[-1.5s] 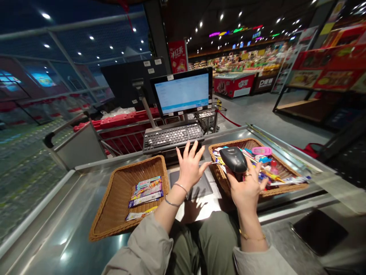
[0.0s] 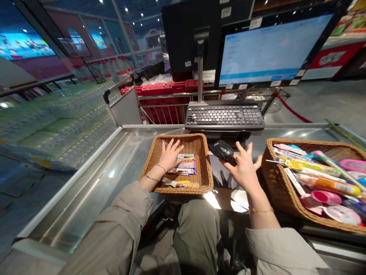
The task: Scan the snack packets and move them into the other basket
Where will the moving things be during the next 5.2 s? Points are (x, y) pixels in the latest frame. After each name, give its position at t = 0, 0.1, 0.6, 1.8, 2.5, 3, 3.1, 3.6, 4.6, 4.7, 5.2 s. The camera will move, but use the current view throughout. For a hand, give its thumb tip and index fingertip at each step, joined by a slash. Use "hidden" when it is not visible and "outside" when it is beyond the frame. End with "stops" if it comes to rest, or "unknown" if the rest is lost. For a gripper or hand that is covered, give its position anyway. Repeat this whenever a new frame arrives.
black handheld barcode scanner: (222, 150) (222, 152) (223, 154) (225, 155) (227, 154) (230, 154) (231, 154) (234, 153) (236, 153) stops
white and purple snack stick packet: (174, 183) (174, 183) hidden (177, 180) (188, 150) (209, 138) (212, 139) (216, 136) stops
left hand: (184, 159)/(184, 147) (184, 164)/(185, 151) (179, 184)/(182, 174) (170, 178)/(172, 175) (180, 153)/(178, 149) (196, 144)/(195, 140) (199, 144)/(198, 140) (202, 142)/(202, 137) stops
right hand: (223, 159)/(225, 159) (223, 160)/(226, 160) (224, 162)/(227, 164) (226, 162)/(228, 163) (229, 162)/(229, 162) (233, 163)/(234, 162) (234, 163)/(235, 162) (237, 164)/(236, 162) (238, 164)/(239, 162) stops

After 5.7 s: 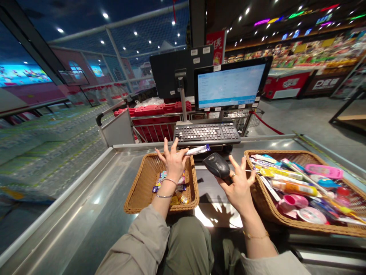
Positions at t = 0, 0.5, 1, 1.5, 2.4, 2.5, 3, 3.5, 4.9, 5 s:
black handheld barcode scanner: (217, 167) (217, 166) (217, 167) (217, 166) (228, 164) (230, 164) (247, 163) (272, 166) (335, 179) (338, 181)
white and purple snack stick packet: (197, 150) (198, 150) (198, 149) (198, 150) (204, 148) (206, 147) (214, 145) (227, 144) (268, 154) (270, 156)
left hand: (187, 156)/(187, 152) (188, 156)/(188, 152) (187, 155)/(188, 151) (189, 156)/(188, 151) (195, 153)/(195, 149) (196, 153)/(196, 148) (206, 151)/(205, 146) (222, 148)/(221, 143) (267, 151)/(267, 147) (269, 152)/(270, 148)
right hand: (219, 177)/(220, 173) (221, 177)/(220, 173) (220, 177)/(221, 174) (220, 177)/(221, 174) (228, 175)/(230, 173) (230, 174)/(232, 173) (246, 174)/(247, 171) (266, 176)/(270, 175) (321, 185)/(337, 182) (322, 185)/(346, 182)

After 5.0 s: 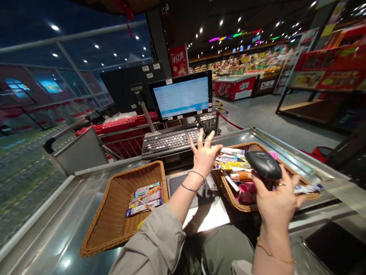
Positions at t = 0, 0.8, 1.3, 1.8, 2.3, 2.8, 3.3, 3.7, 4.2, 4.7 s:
black handheld barcode scanner: (264, 167) (263, 166) (232, 165) (189, 170) (172, 177) (171, 180) stops
left hand: (221, 152)/(221, 148) (226, 157)/(225, 142) (192, 169)/(188, 153) (158, 181)/(152, 166) (141, 191)/(136, 177) (141, 201)/(138, 184) (138, 219)/(139, 208) (138, 213)/(140, 208) (145, 216)/(141, 212) (142, 234)/(148, 217)
right hand: (254, 173)/(269, 166) (252, 173)/(270, 166) (227, 175)/(234, 165) (190, 181)/(193, 179) (174, 186)/(176, 183) (171, 188)/(175, 186) stops

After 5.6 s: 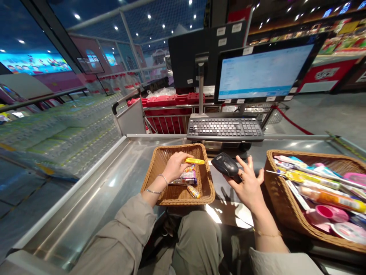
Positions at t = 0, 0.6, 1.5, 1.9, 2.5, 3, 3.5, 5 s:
black handheld barcode scanner: (226, 165) (232, 163) (234, 164) (234, 164) (234, 164) (235, 164) (237, 164) (239, 164)
yellow snack packet: (195, 161) (203, 160) (204, 163) (201, 163) (202, 163) (203, 162) (208, 153) (220, 146)
left hand: (189, 163)/(192, 159) (196, 162)/(201, 162) (200, 163)/(202, 157) (200, 170)/(199, 157) (201, 166)/(200, 163) (197, 168)/(200, 163) (201, 158)/(206, 154) (214, 153)/(217, 149)
right hand: (228, 176)/(228, 173) (235, 174)/(235, 171) (236, 175)/(236, 171) (237, 175)/(237, 171) (236, 175)/(237, 172) (238, 175)/(238, 172) (239, 176)/(239, 173) (241, 176)/(243, 174)

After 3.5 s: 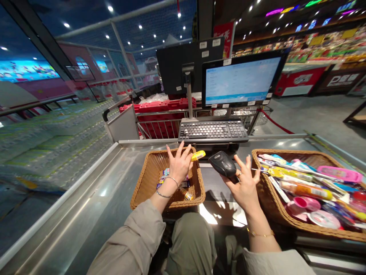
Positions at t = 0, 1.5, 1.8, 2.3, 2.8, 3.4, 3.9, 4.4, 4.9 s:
black handheld barcode scanner: (224, 164) (225, 164) (225, 164) (226, 164) (237, 161) (266, 158) (290, 163) (328, 171) (357, 181)
yellow snack packet: (198, 155) (207, 149) (207, 149) (208, 148) (217, 145) (236, 144) (251, 147) (276, 153) (302, 165)
left hand: (191, 161)/(196, 157) (203, 155)/(205, 151) (203, 154)/(204, 150) (203, 154)/(205, 149) (212, 151)/(213, 146) (230, 150)/(233, 145) (246, 152)/(249, 146) (270, 155)/(274, 149) (305, 158)/(315, 144)
right hand: (226, 175)/(227, 173) (228, 176)/(229, 173) (228, 175)/(229, 174) (230, 176)/(230, 173) (239, 172)/(240, 169) (263, 169)/(266, 166) (281, 171)/(286, 169) (311, 175)/(325, 176) (333, 183)/(356, 185)

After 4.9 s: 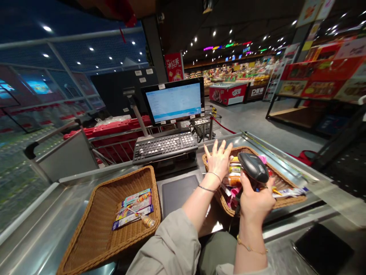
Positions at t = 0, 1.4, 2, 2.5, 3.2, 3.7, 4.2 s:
black handheld barcode scanner: (253, 168) (161, 189) stops
orange striped candy on a stick: (144, 198) (144, 198) (144, 198) (142, 200) (143, 201) (134, 191) (139, 185)
left hand: (230, 157)/(232, 145) (126, 197)/(123, 186) (131, 210)/(133, 204) (141, 203)/(138, 202) (143, 203)/(140, 200) (129, 192)/(131, 191) (132, 184)/(133, 185)
right hand: (242, 174)/(255, 171) (159, 199)/(165, 197) (158, 199)/(165, 198) (160, 198)/(165, 197) (162, 199)/(166, 198) (162, 199)/(166, 199) (165, 201)/(166, 197)

